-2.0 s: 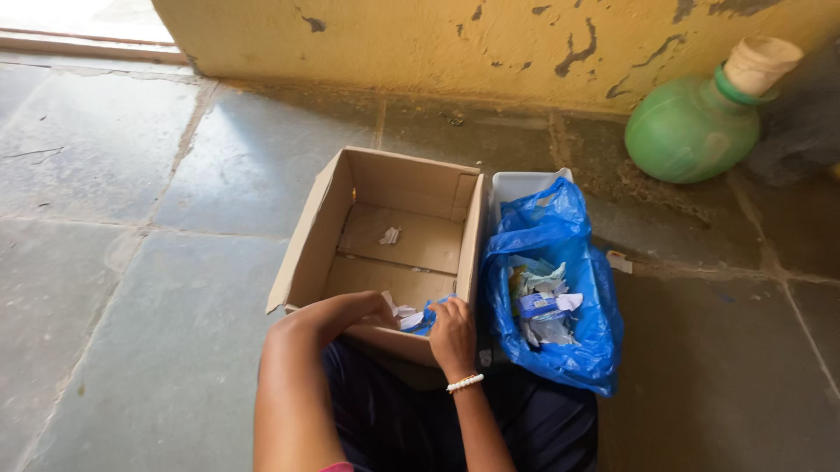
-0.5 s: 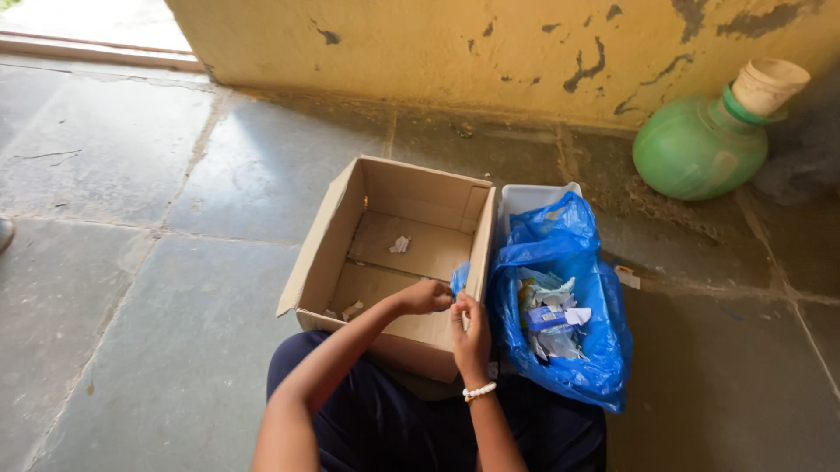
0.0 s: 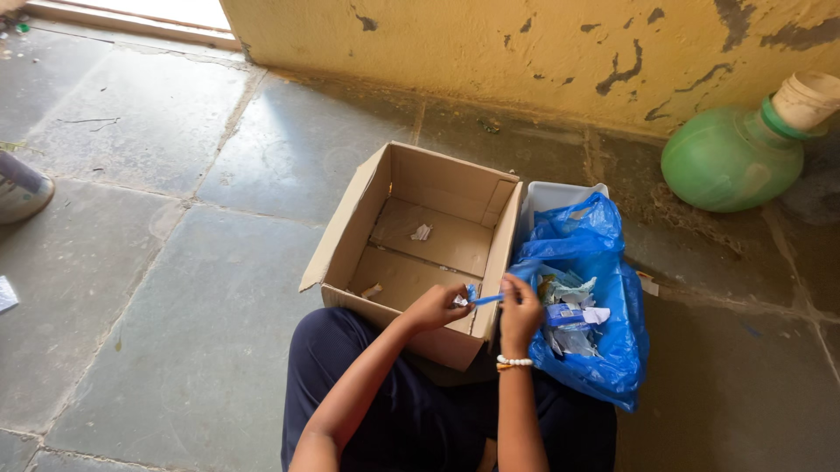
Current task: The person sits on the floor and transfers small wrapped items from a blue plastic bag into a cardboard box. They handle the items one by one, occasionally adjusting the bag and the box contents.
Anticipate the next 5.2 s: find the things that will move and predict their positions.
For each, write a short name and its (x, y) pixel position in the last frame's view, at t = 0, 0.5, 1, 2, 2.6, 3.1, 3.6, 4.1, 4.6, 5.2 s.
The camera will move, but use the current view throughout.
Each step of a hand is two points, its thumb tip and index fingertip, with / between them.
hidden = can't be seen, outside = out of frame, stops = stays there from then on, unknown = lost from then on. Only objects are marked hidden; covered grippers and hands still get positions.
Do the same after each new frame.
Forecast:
white paper strip: (461, 300) (454, 291) (448, 285) (442, 278) (468, 293) (552, 286) stops
small white paper scrap: hidden hidden hidden hidden hidden hidden (458, 277) (420, 303) stops
left hand: (472, 310)/(465, 301) (468, 298)/(457, 293) (460, 282)/(463, 290) (442, 269)/(447, 273) (465, 303)/(464, 260) (462, 282)/(464, 278) (444, 268)/(456, 250) (427, 251)/(436, 248) (404, 253)/(397, 251) (401, 302)/(407, 303)
right hand: (506, 281)/(506, 276) (568, 309)/(568, 295) (452, 297)/(460, 280) (582, 304)/(584, 290) (465, 291)/(468, 283) (507, 294)/(512, 284) (458, 289)/(462, 283) (461, 288)/(463, 280) (442, 304)/(437, 300) (442, 311)/(437, 306)

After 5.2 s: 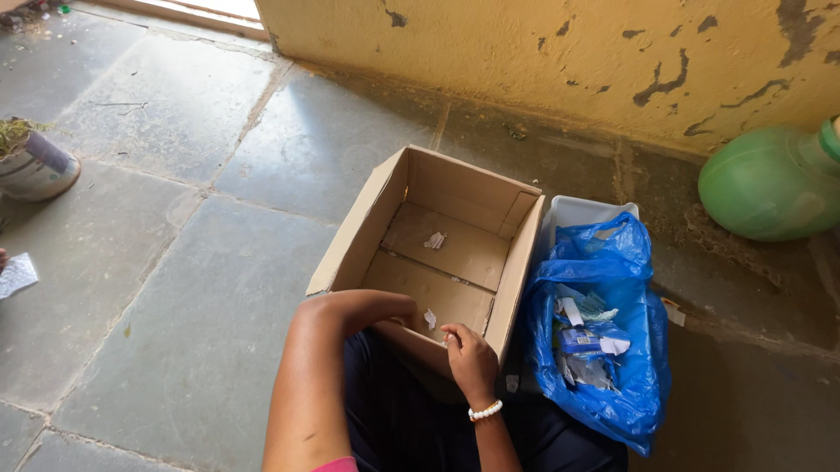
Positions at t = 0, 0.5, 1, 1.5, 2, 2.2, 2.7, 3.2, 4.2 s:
small white paper scrap: (429, 319) (442, 314) (456, 309) (471, 304) (513, 322) (531, 330) (579, 350) hidden hidden
small beige paper scrap: hidden hidden hidden hidden (453, 289) (470, 296) (507, 298) hidden hidden
left hand: (406, 326)/(412, 325) (428, 329)/(446, 328) (468, 295)/(484, 294) (463, 312)/(470, 280) (463, 298)/(469, 272) (466, 295)/(476, 275) (467, 290)/(471, 265) (455, 241)/(434, 227) (465, 246)/(459, 228)
right hand: (450, 333)/(445, 327) (452, 332)/(450, 327) (454, 333)/(451, 328) (464, 311)/(472, 297) (542, 316)/(581, 306) (511, 309)/(538, 292) (504, 308)/(512, 296) (485, 319)/(484, 302) (480, 312)/(481, 307)

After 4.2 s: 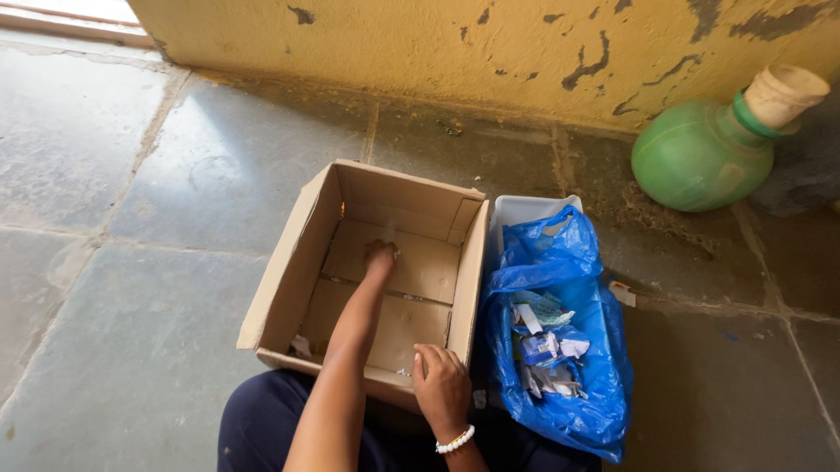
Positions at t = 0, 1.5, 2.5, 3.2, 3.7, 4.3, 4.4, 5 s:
crumpled printed paper scrap: hidden (376, 338) (395, 348) (401, 360) (396, 380) (537, 371) (540, 363) hidden
clear plastic wrapper: hidden (487, 386) (506, 397) (506, 397) (506, 397) (506, 397) (506, 397) hidden
left hand: (402, 266)/(392, 248) (389, 334)/(396, 330) (403, 355)/(409, 342) (417, 369)/(422, 342) (410, 387)/(422, 343) (409, 361)/(419, 351) (405, 355)/(415, 346) (410, 366)/(414, 335)
right hand: (418, 356)/(419, 349) (519, 359)/(525, 351) (425, 376)/(439, 351) (468, 369)/(474, 353) (403, 382)/(407, 372) (528, 375)/(538, 364) (506, 378)/(510, 365) (422, 394)/(404, 390)

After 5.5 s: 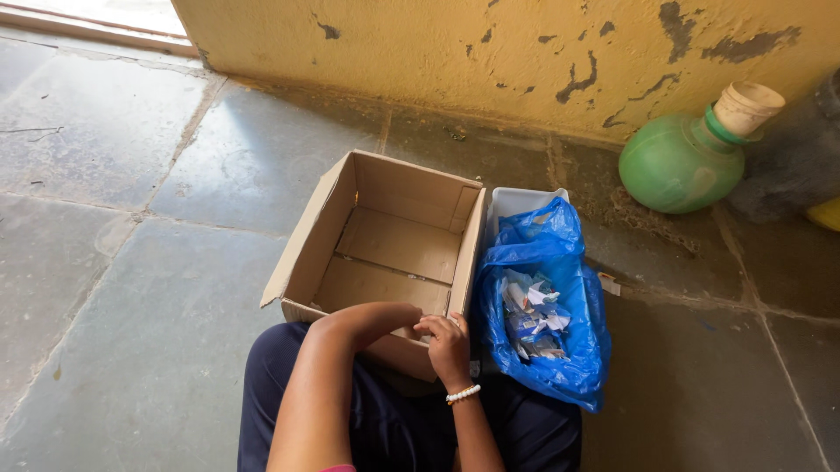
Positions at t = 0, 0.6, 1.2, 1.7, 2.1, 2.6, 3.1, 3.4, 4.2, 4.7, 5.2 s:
blue plastic bag: (546, 302) (546, 302) (546, 302) (546, 302) (546, 302) (536, 310) (543, 309) (550, 297) (560, 295) (525, 223) (404, 243)
left hand: (384, 352)/(395, 337) (418, 330)/(423, 319) (429, 304)/(429, 285) (414, 447)/(428, 398) outside (501, 309)/(489, 277) (485, 288)/(478, 283) (486, 287)/(480, 261) (505, 256)/(501, 254) (417, 194)/(417, 191) (303, 235)/(302, 232)
right hand: (438, 330)/(420, 327) (428, 324)/(423, 322) (429, 319)/(433, 305) (499, 314)/(514, 293) (524, 342)/(539, 329) (560, 355)/(607, 360) (601, 367)/(603, 367) (618, 354)/(620, 352) (637, 349)/(639, 347) (568, 236)/(574, 235) (341, 315)/(330, 305)

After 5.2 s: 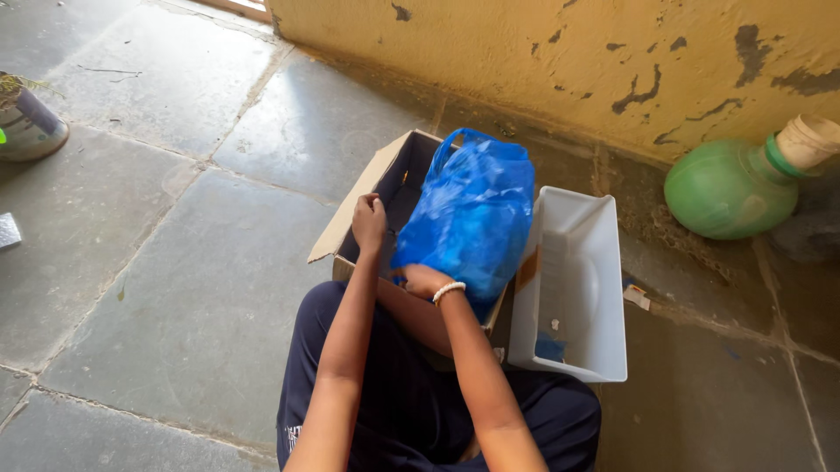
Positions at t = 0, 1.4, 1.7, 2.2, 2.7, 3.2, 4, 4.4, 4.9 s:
blue plastic bag: (469, 220) (443, 237) (474, 229) (490, 189) (471, 203) (502, 190) (478, 171) (583, 176) (593, 164)
left hand: (378, 198)/(376, 195) (398, 237)/(396, 232) (410, 236)/(405, 231) (415, 175)/(411, 170) (478, 180)/(496, 144) (472, 110)/(474, 90) (440, 80)/(438, 63) (378, 124)/(360, 103) (404, 159)/(423, 159)
right hand: (402, 278)/(391, 268) (510, 229)/(501, 222) (568, 182)/(560, 179) (600, 150)/(597, 151) (555, 152)/(557, 150) (586, 164)/(622, 144) (576, 201)/(575, 188) (754, 162)/(752, 143) (773, 163)/(770, 129)

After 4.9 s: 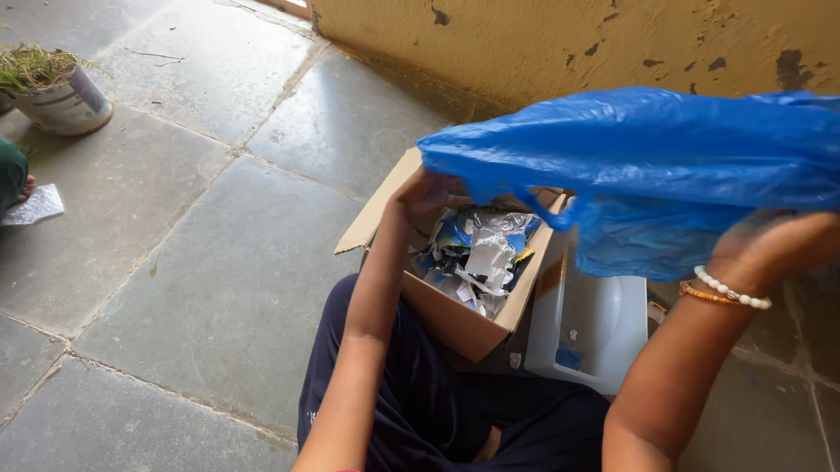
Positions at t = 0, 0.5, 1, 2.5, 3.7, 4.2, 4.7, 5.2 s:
blue plastic bag: (637, 170) (595, 223) (624, 250) (652, 322) (604, 309) (597, 318) (603, 306) (602, 289)
left hand: (443, 149)/(460, 151) (374, 109)/(377, 113) (426, 157)/(425, 147) (598, 296)/(607, 286) (642, 237)/(646, 220) (630, 277)/(646, 254) (643, 229)/(664, 216) (614, 247)/(610, 244)
right hand: (831, 184)/(830, 149) (782, 187)/(777, 182) (777, 268)/(773, 251) (742, 351)/(761, 341) (632, 314)/(657, 293) (655, 292)/(690, 295) (670, 298)/(671, 298) (698, 285)/(677, 292)

